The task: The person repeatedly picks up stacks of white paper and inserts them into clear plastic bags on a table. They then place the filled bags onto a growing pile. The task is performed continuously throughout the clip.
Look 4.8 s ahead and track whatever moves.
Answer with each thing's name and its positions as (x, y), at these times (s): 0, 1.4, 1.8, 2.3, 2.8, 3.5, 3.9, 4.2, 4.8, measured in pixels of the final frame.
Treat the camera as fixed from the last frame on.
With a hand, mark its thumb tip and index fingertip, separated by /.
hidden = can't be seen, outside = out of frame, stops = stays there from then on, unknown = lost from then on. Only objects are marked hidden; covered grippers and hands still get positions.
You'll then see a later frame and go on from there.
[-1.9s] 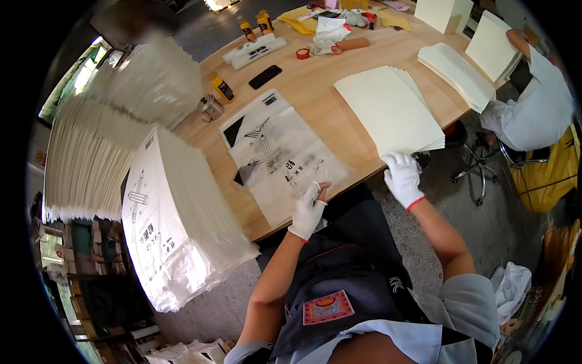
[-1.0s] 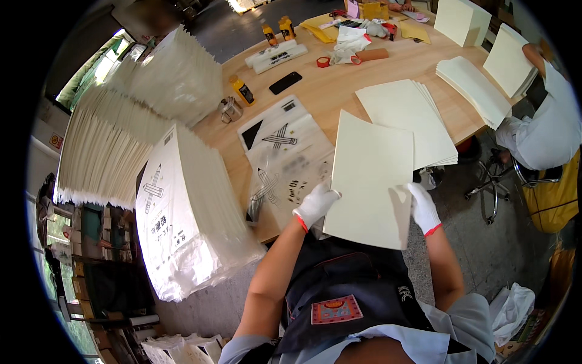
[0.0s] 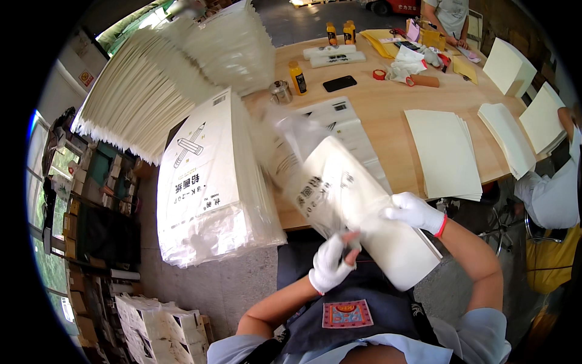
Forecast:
clear printed plastic bag: (314, 173) (346, 196) (348, 227) (347, 190) (351, 191) (207, 174) stops
stack of white paper: (371, 211) (349, 218) (348, 224) (347, 183) (351, 183) (207, 165) stops
clear printed plastic bag: (341, 132) (341, 132) (341, 132) (341, 132) (341, 132) (341, 132) (341, 132) (341, 132) (368, 160)
left hand: (359, 247)/(363, 226) (311, 247)/(307, 246) (320, 296)/(315, 295) (301, 262)/(297, 263) (319, 214)/(317, 214) (175, 238)/(170, 235) (329, 229)/(326, 227) (346, 196)/(343, 195) (333, 161)/(333, 163)
right hand: (385, 214)/(383, 212) (393, 242)/(399, 243) (391, 291)/(397, 293) (402, 244)/(402, 250) (400, 225)/(390, 226) (241, 175)/(265, 193) (341, 249)/(343, 257) (357, 247)/(354, 255) (358, 184)/(358, 190)

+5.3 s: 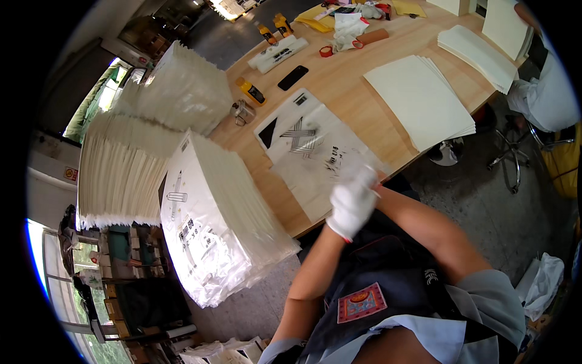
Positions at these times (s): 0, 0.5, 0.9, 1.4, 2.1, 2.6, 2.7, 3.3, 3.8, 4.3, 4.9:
clear printed plastic bag: (323, 164) (331, 164) (333, 157) (321, 176) (320, 180) (297, 166) (297, 149) (312, 191) (338, 214) (323, 191) (326, 192)
stack of white paper: (415, 102) (415, 102) (417, 101) (397, 161) (386, 145) (359, 191) (345, 178) (332, 198) (344, 214) (325, 184) (323, 182)
left hand: (373, 189)/(376, 178) (350, 191)/(351, 186) (368, 182)/(371, 177) (366, 180)/(365, 178) (305, 169)/(307, 154) (352, 235)/(353, 222) (353, 221)/(363, 207) (363, 234)/(366, 226) (337, 285)/(334, 288) (315, 252)/(310, 255) (313, 259)/(313, 257)
right hand: (342, 180)/(344, 172) (405, 168)/(402, 162) (423, 147)/(424, 144) (422, 169)/(422, 163) (411, 179)/(422, 173) (366, 188)/(363, 187) (353, 184)/(356, 181) (382, 198)/(380, 185) (413, 252)/(420, 249) (401, 228)/(405, 229) (376, 195)/(373, 200)

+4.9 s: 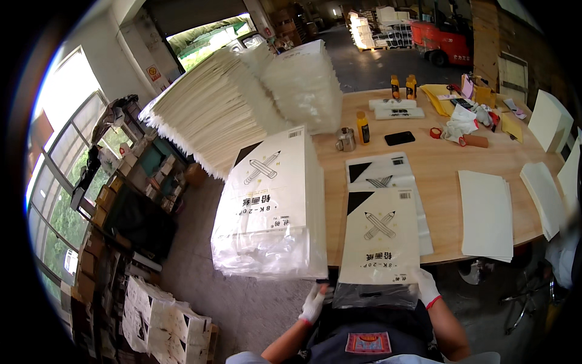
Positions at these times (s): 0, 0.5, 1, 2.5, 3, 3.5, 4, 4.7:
clear printed plastic bag: (380, 246) (390, 243) (255, 178) (267, 197) stops
stack of white paper: (380, 237) (390, 236) (255, 169) (267, 186) stops
clear printed plastic bag: (382, 177) (382, 177) (382, 177) (382, 177) (384, 218) (395, 236) (397, 228) (405, 225)
left hand: (328, 291)/(328, 289) (377, 256)/(376, 254) (204, 220)/(210, 222) (388, 237)/(387, 238) (385, 212)/(385, 207) (437, 272)/(448, 265) (396, 258)/(400, 253) (418, 262)/(425, 261)
right hand: (412, 272)/(406, 274) (421, 271)/(406, 271) (308, 198)/(323, 217) (393, 278)/(391, 283) (412, 247)/(416, 250) (430, 251)/(425, 259) (429, 266)/(429, 258) (465, 255)/(471, 251)

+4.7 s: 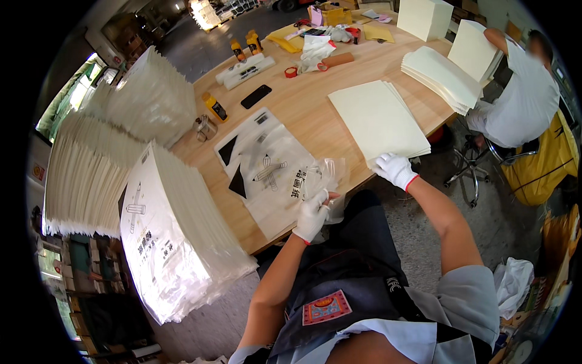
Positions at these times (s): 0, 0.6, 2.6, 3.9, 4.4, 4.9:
clear printed plastic bag: (286, 180) (267, 189) (275, 171) (298, 202) (247, 203) (154, 237)
stack of white paper: (377, 122) (352, 175) (293, 181) (294, 192) (241, 193) (151, 228)
left hand: (328, 204)/(334, 199) (323, 199)/(322, 189) (336, 207)/(340, 194) (285, 288)/(281, 288) (264, 265)/(256, 263) (167, 312)/(166, 307)
right hand: (376, 169)/(380, 162) (386, 181)/(384, 179) (296, 196)/(297, 178) (372, 245)/(374, 247) (300, 222)/(289, 223) (199, 253)/(223, 243)

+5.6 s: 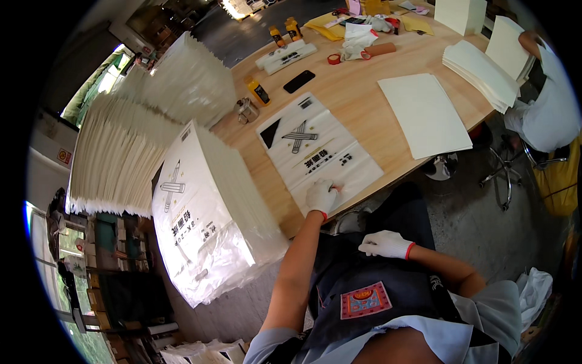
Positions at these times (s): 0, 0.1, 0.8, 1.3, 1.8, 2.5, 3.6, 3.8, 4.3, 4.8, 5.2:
clear printed plastic bag: (316, 153) (318, 154) (325, 147) (344, 173) (334, 157) (327, 160) (284, 176) (323, 143) (324, 167) (338, 204) (343, 196)
stack of white paper: (424, 115) (424, 115) (424, 115) (424, 115) (427, 114) (402, 165) (367, 184) (362, 181) (339, 182) (345, 211) (343, 194)
left hand: (337, 189)/(334, 190) (332, 185)/(331, 189) (296, 149)/(294, 142) (397, 222)/(409, 213) (335, 195)/(340, 190) (367, 182)/(363, 177) (351, 209)/(342, 184) (367, 230)/(381, 222) (364, 216)/(366, 209) (323, 269)/(320, 272) (327, 257)/(321, 265)
right hand: (362, 247)/(368, 250) (362, 243)/(367, 247) (365, 178)/(372, 185) (335, 180)/(336, 174) (410, 164)/(413, 153) (431, 173)/(429, 171) (386, 190)/(391, 183) (368, 179)/(367, 175) (376, 224)/(377, 213) (411, 241)/(415, 238) (395, 239)/(401, 238)

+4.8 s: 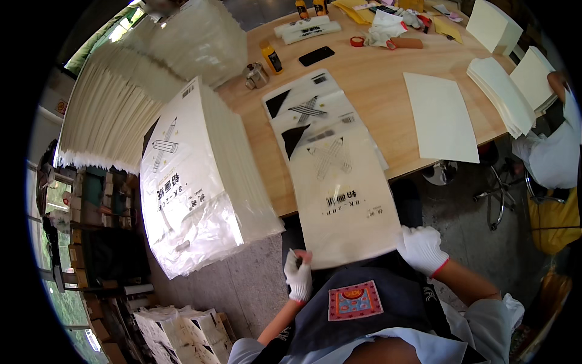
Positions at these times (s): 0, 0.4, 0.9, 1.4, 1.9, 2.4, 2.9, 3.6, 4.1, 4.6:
clear printed plastic bag: (338, 189) (344, 182) (341, 171) (172, 169) (182, 178) stops
stack of white paper: (344, 198) (344, 181) (340, 163) (164, 158) (179, 167) stops
clear printed plastic bag: (311, 109) (311, 109) (311, 109) (311, 109) (311, 109) (311, 109) (358, 132) (431, 144) (366, 138) (376, 155)
stack of white paper: (441, 117) (441, 117) (441, 117) (441, 117) (441, 117) (441, 117) (441, 117) (441, 117) (441, 118) (420, 154)
left hand: (309, 254)/(305, 256) (315, 241)/(308, 249) (310, 219)/(310, 219) (128, 260)/(124, 250) (284, 235)/(286, 232) (335, 169)/(330, 172) (303, 130)/(308, 130) (393, 209)/(401, 201) (360, 176)/(367, 173) (383, 165)/(384, 164)
right hand: (404, 242)/(408, 240) (388, 237)/(394, 237) (387, 199)/(384, 199) (245, 174)/(246, 179) (267, 250)/(274, 255) (346, 223)/(349, 232) (355, 165)/(360, 169) (338, 168)/(340, 160) (451, 160)/(446, 138) (414, 209)/(414, 187)

